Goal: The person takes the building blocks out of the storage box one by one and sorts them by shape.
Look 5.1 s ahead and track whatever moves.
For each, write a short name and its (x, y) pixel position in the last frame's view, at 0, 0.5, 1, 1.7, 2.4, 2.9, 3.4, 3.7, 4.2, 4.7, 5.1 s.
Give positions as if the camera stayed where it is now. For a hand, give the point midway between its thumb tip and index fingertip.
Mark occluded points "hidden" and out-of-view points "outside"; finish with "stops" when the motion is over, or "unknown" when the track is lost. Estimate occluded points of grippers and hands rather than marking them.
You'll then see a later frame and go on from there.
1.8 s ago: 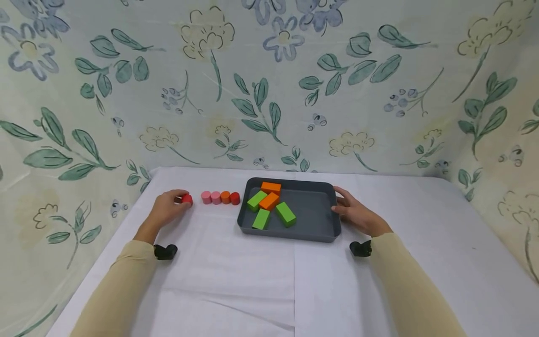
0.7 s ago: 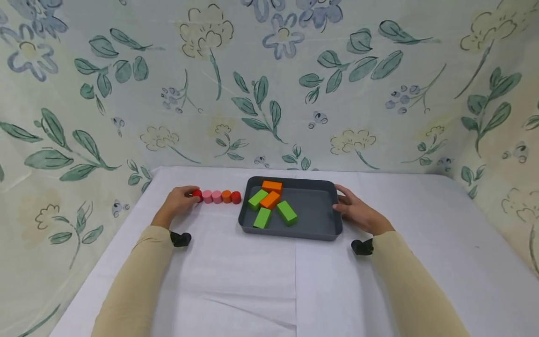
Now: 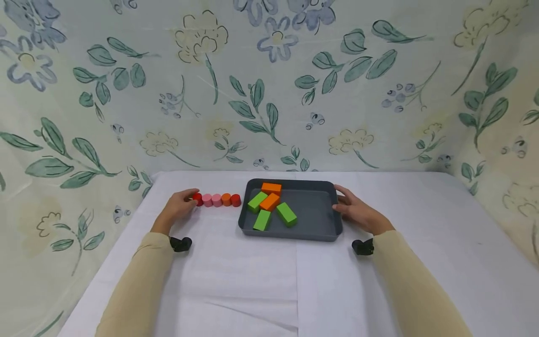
green rectangular block: (263, 221) (263, 221) (263, 221) (263, 221) (266, 218) (265, 217) (267, 218) (267, 217) (262, 213) (242, 210) (220, 220)
left hand: (200, 196) (199, 197) (195, 189) (264, 214) (271, 221) (269, 224) (274, 220) (274, 222) (271, 213) (250, 210) (227, 220)

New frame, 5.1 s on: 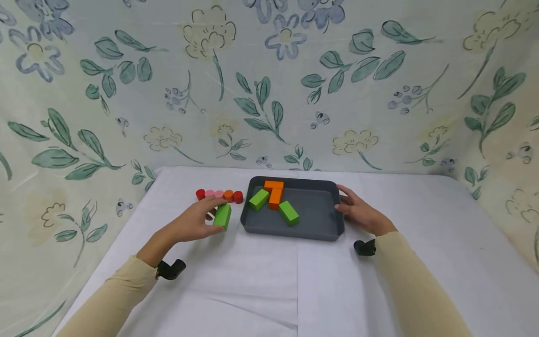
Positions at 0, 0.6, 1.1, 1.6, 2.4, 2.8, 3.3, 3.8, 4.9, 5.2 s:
left hand: (230, 217) (232, 217) (236, 216) (236, 216) (236, 217) (236, 217) (239, 183) (278, 186) (295, 215) (296, 212)

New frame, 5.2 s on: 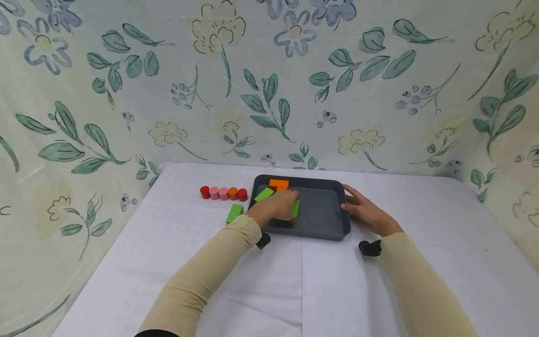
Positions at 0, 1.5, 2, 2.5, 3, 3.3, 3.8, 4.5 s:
green rectangular block: (295, 209) (239, 197) (211, 204) (204, 209) (212, 214) (216, 214) (221, 213) (224, 214)
left hand: (302, 211) (248, 198) (219, 204) (211, 208) (219, 213) (221, 213) (228, 212) (231, 213)

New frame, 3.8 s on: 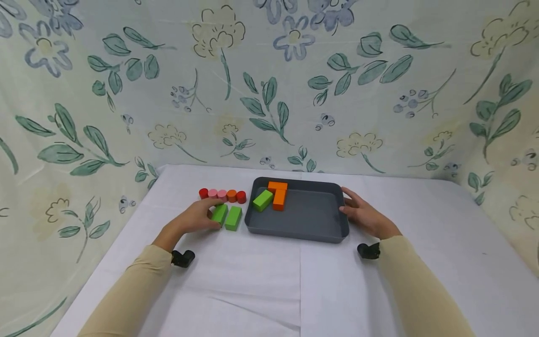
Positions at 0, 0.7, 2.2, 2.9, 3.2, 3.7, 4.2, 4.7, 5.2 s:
left hand: (226, 214) (230, 215) (248, 206) (279, 204) (271, 209) (271, 205) (274, 204) stops

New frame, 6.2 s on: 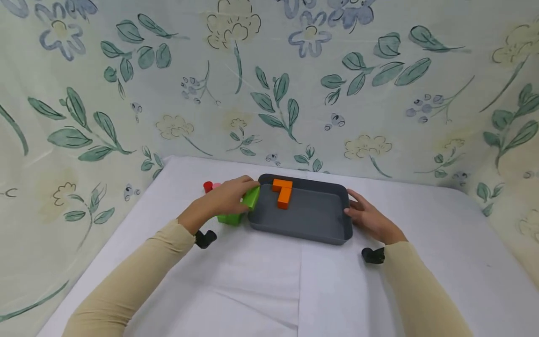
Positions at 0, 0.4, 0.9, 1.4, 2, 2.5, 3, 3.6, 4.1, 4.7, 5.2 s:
green rectangular block: (251, 198) (217, 203) (205, 207) (209, 209) (217, 208) stops
left hand: (259, 198) (223, 202) (211, 207) (215, 209) (223, 208) (223, 209) (224, 208) (223, 204) (254, 196) (286, 191) (279, 195)

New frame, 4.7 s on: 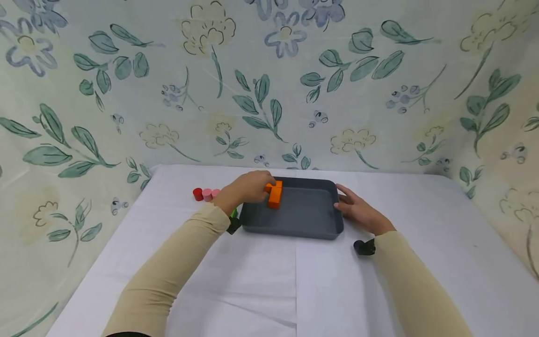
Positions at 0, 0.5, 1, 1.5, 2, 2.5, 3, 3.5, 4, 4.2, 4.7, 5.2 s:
orange rectangular block: (274, 185) (274, 184) (270, 188) (268, 191) (267, 190) (255, 183) (230, 185) (196, 198) (185, 205) (187, 209) (195, 211) (196, 212)
left hand: (274, 191) (268, 196) (271, 192) (272, 193) (272, 193) (263, 184) (234, 185) (201, 199) (190, 206) (192, 209) (201, 211) (203, 212)

